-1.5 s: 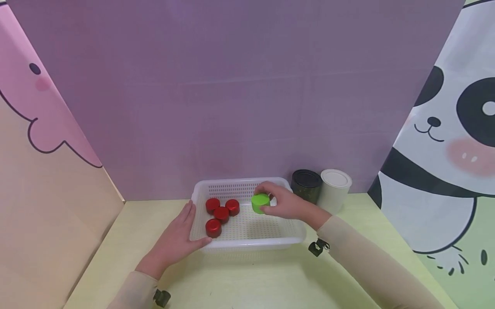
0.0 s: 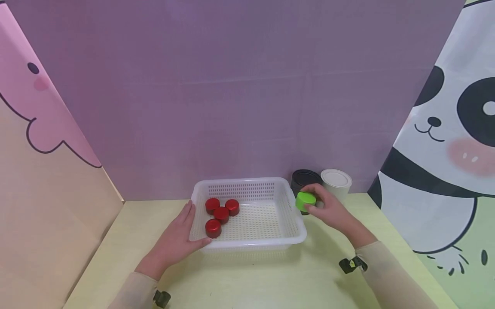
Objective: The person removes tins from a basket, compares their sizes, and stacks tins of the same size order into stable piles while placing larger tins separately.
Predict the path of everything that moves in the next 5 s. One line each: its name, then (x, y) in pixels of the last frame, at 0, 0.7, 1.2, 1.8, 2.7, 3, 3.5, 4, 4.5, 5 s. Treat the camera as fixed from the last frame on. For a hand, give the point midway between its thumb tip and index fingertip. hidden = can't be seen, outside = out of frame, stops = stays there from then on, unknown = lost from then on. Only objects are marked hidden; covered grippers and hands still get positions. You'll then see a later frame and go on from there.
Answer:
small green tin: (306, 201) (312, 201) (316, 203) (316, 208) (314, 213) (314, 214) stops
right hand: (310, 197) (319, 200) (323, 201) (323, 206) (321, 212) (320, 213) (320, 214) (320, 210) (322, 203) (313, 199)

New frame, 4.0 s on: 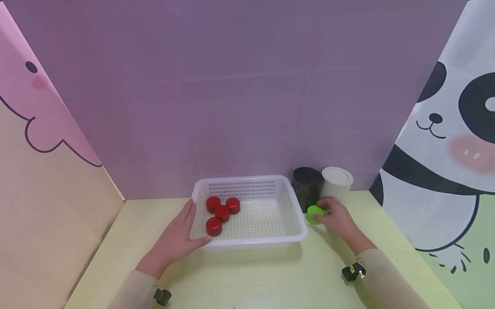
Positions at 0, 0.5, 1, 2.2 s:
right hand: (321, 208) (323, 201) (314, 197) (273, 202)

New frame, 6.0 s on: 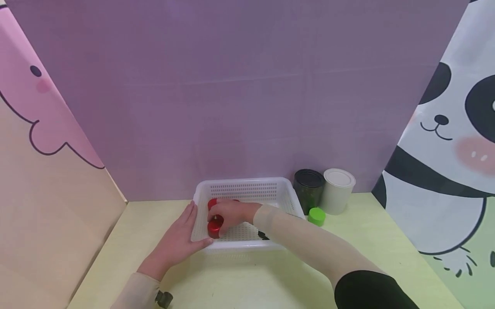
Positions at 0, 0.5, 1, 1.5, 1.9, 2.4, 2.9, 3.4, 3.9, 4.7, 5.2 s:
small red tin: (214, 229) (213, 223) (217, 215) (227, 209) (239, 204) (249, 204) (259, 201) (274, 197) (290, 198) (310, 200) (317, 205)
right hand: (224, 227) (224, 220) (228, 214) (235, 209) (244, 207) (256, 204) (265, 201) (282, 197) (298, 198) (317, 201) (323, 205)

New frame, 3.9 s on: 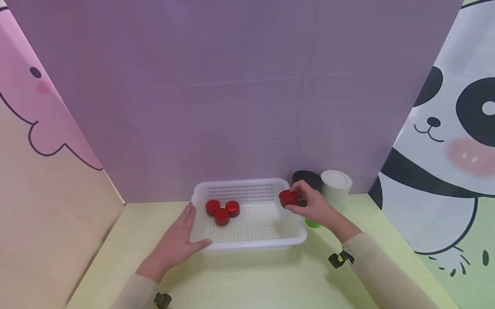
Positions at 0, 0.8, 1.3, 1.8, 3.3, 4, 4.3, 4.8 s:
small red tin: (288, 198) (307, 200) (314, 205) (316, 209) stops
right hand: (296, 198) (315, 201) (320, 206) (323, 209) (324, 208) (316, 202) (310, 199) (294, 198)

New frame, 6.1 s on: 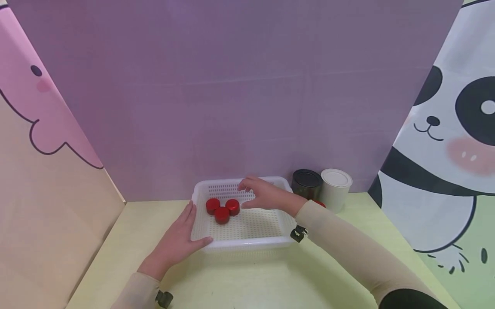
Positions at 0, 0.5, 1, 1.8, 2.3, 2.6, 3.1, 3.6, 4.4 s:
small red tin: (222, 215) (222, 215) (222, 215) (221, 215) (221, 215) (220, 216) (221, 216) (221, 211) (228, 198)
right hand: (249, 198) (241, 198) (234, 202) (230, 212) (230, 214) (230, 215) (230, 216) (229, 211) (236, 198)

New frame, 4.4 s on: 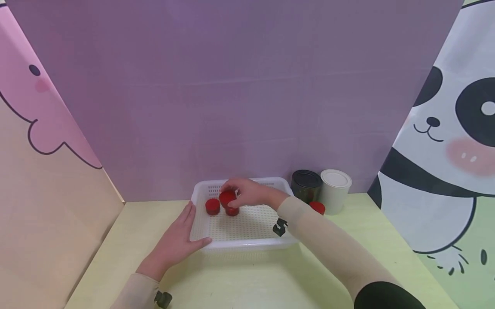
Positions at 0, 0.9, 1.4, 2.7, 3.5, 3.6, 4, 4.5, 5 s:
small red tin: (227, 198) (245, 201) (262, 200) (302, 198) (315, 198) (316, 198) (318, 200) stops
right hand: (235, 198) (252, 200) (268, 198) (307, 194) (320, 195) (321, 195) (323, 195) stops

